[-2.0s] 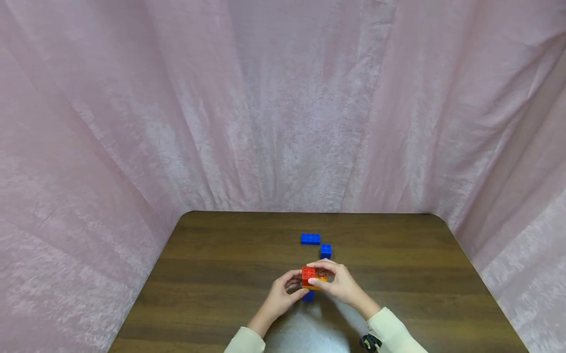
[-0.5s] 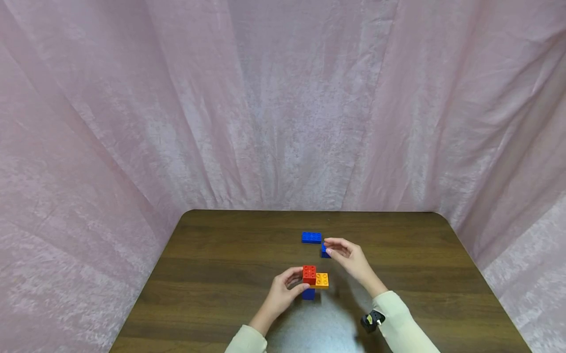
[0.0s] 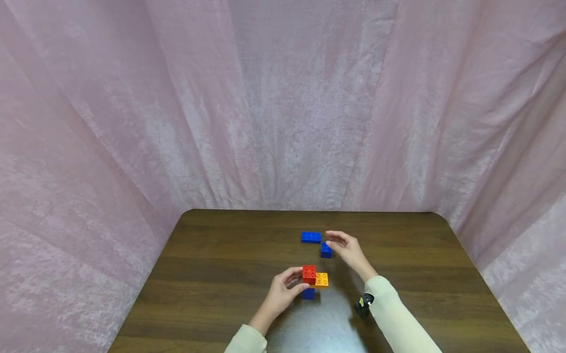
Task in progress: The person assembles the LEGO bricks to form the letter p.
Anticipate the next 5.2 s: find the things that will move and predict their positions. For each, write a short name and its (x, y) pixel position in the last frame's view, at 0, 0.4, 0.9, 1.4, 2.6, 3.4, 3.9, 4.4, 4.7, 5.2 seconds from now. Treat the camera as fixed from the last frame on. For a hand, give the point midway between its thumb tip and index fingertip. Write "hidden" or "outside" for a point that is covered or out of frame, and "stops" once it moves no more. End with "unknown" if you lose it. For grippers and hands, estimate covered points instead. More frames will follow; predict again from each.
small square blue LEGO brick: (326, 250) (326, 250) (326, 249) (326, 250) (330, 260) (331, 273) stops
right hand: (324, 237) (324, 241) (324, 247) (324, 246) (328, 257) (328, 270) stops

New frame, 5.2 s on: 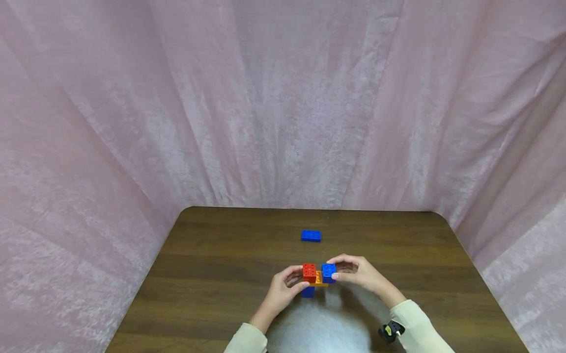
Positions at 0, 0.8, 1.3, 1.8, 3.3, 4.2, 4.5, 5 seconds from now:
right hand: (329, 268) (322, 232) (320, 229) (318, 232) (316, 239) (319, 235) (321, 237) (323, 242)

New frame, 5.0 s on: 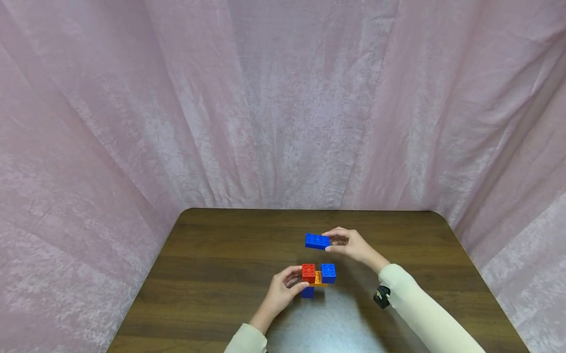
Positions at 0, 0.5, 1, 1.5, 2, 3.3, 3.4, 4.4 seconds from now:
long flat blue LEGO brick: (317, 241) (319, 253) (317, 263) stops
right hand: (322, 242) (324, 253) (322, 263) (321, 265) (320, 267) (313, 267) (314, 267) (331, 266)

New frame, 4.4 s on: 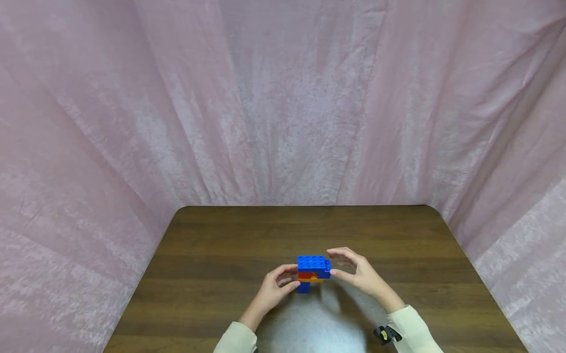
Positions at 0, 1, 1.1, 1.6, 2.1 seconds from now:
stack of red, orange and blue LEGO bricks: (305, 280) (304, 279) (304, 278) (303, 273) (302, 268)
small square blue LEGO brick: (325, 273) (323, 271) (323, 270) (321, 265) (320, 258)
long flat blue LEGO brick: (311, 263) (310, 261) (310, 260) (308, 253) (308, 244)

